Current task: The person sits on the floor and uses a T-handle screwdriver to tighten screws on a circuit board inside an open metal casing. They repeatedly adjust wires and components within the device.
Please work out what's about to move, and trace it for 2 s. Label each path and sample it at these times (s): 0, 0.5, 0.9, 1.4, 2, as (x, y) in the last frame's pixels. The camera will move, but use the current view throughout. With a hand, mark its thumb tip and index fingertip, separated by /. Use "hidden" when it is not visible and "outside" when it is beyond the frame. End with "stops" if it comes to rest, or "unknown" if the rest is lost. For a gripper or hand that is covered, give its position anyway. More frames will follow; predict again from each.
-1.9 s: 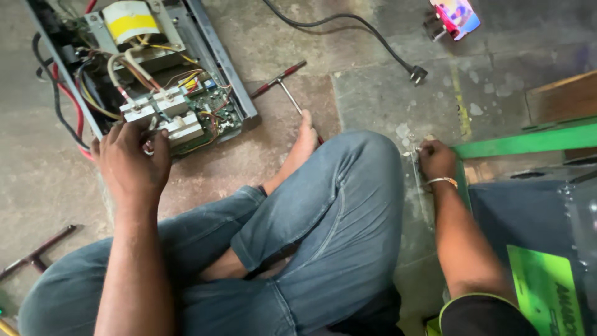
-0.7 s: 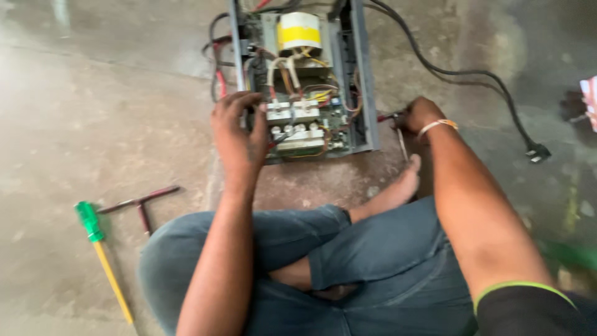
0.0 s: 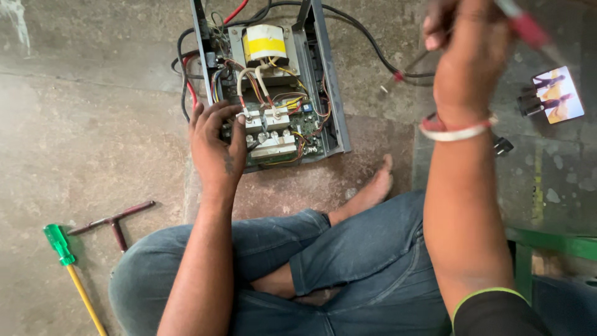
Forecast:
T-handle socket wrench with red grips and steel shaft: (457, 51) (347, 41) (304, 43) (305, 52) (311, 34)
left hand: (239, 117)/(235, 109) (238, 122)/(242, 110) (238, 123)/(241, 110) (245, 124)/(244, 110) (249, 123)/(247, 110)
right hand: outside/(441, 35) (424, 21)/(340, 23) (391, 39)/(305, 35) (357, 20)/(294, 36) outside/(323, 28)

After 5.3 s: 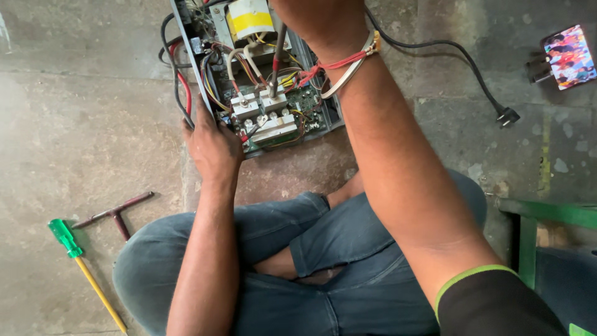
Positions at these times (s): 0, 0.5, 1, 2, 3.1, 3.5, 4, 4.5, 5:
T-handle socket wrench with red grips and steel shaft: hidden hidden (270, 31) outside outside (277, 17) outside (263, 15) outside
left hand: (219, 125)/(197, 93) (216, 127)/(197, 91) (213, 126)/(196, 94) (268, 83)/(265, 82) (266, 102)/(263, 88) (273, 97)/(256, 85) (270, 97)/(261, 91) (263, 102)/(263, 80) (263, 100)/(258, 92)

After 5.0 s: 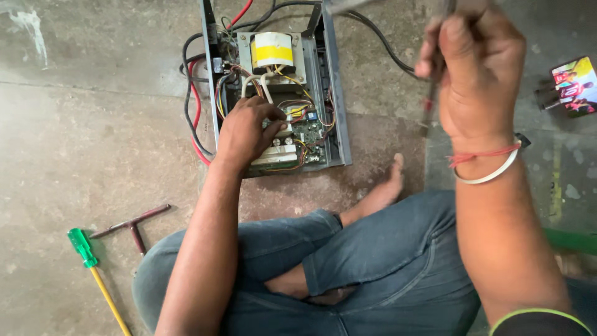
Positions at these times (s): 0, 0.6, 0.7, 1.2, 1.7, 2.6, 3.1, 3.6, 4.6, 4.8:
T-handle socket wrench with red grips and steel shaft: (442, 42) (388, 89) (390, 90) (385, 105) (383, 106) (384, 114) stops
left hand: (283, 125)/(279, 118) (289, 125)/(281, 117) (291, 124)/(279, 117) (288, 122)/(278, 118) (286, 123)/(279, 119) (284, 129)/(281, 121) (293, 126)/(278, 126) (286, 125)/(279, 122) (268, 108)/(259, 106) (258, 97)/(252, 94)
right hand: (450, 33)/(440, 48) (388, 100)/(394, 98) (389, 101)/(394, 100) (386, 122)/(391, 120) (377, 114)/(391, 112) (298, 90)/(297, 86) (294, 97)/(294, 93) (293, 99)/(293, 94) (278, 131)/(290, 124) (278, 130)/(290, 124)

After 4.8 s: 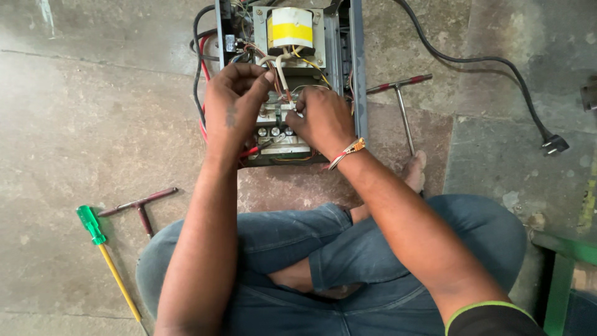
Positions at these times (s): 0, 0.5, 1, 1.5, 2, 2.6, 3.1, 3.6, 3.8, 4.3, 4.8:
white sleeved wire with ring terminal: (282, 77) (290, 73) (295, 76) (285, 76) (283, 79) (286, 80) (289, 70) (281, 68) stops
left hand: (272, 78)/(265, 75) (283, 83)/(276, 81) (284, 87)/(283, 87) (281, 85)/(289, 88) (254, 66)/(258, 66) (245, 65)/(252, 64) (243, 67)/(249, 66) (193, 108)/(197, 106) (166, 132)/(171, 129) (165, 123)/(169, 119) (169, 119)/(172, 114)
right hand: (289, 114)/(302, 110) (289, 113)/(302, 109) (291, 96)/(306, 92) (295, 97)/(300, 88) (287, 90)/(293, 99) (299, 83)/(290, 94) (312, 75)/(301, 81) (298, 110)/(298, 97) (294, 106)/(296, 99) (280, 112)/(286, 108) (352, 113)/(357, 110)

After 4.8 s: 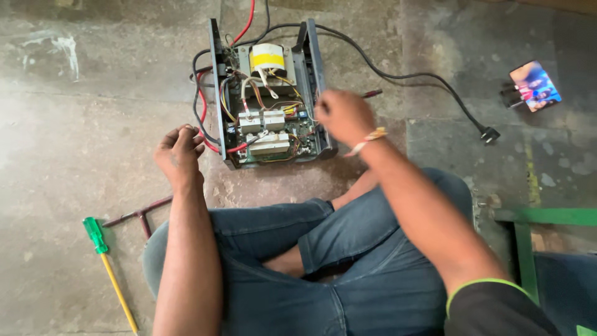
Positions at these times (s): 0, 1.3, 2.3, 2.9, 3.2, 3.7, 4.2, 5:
T-handle socket wrench with red grips and steel shaft: (366, 99) (366, 99) (366, 99) (366, 99) (366, 99) (375, 117) (479, 13) (285, 43)
open metal inverter casing with circuit board: (269, 96) (269, 96) (269, 96) (269, 96) (269, 96) (268, 89) (263, 84) (271, 89)
left hand: (187, 128)/(189, 127) (307, 165)/(308, 158) (266, 137)/(263, 131) (236, 129)/(236, 124) (231, 127)/(232, 123) (216, 125)/(221, 122) (208, 111)/(209, 103) (261, 105)/(261, 93)
right hand: (323, 108)/(327, 106) (445, 177)/(425, 172) (482, 193)/(478, 189) (461, 185)/(461, 180) (412, 175)/(414, 173) (417, 161)/(418, 166) (457, 85)/(438, 91) (241, 9)/(234, 28)

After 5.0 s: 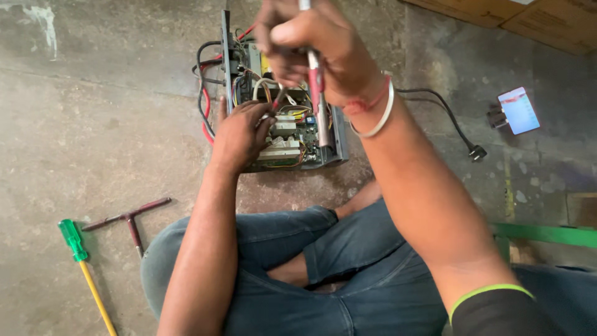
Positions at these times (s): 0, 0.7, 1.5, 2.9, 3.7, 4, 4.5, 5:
T-handle socket wrench with red grips and steel shaft: (308, 61) (284, 47) (265, 45) (260, 11) (229, 53) (242, 84) (247, 71) (276, 44)
open metal inverter casing with circuit board: (280, 103) (290, 97) (290, 108) (286, 112) (303, 94) stops
left hand: (271, 120)/(271, 107) (264, 117)/(258, 109) (251, 125)/(253, 114) (259, 125)/(253, 115) (275, 129)/(261, 105) (269, 129)/(262, 120) (263, 124)/(249, 105) (264, 121)/(253, 115)
right hand: (283, 31)/(270, 50) (265, 8)/(265, 21) (244, 36)/(258, 18) (249, 3)/outside (226, 13)/(237, 29) (243, 34)/(266, 69) (241, 91)/(245, 41) (337, 41)/(283, 30)

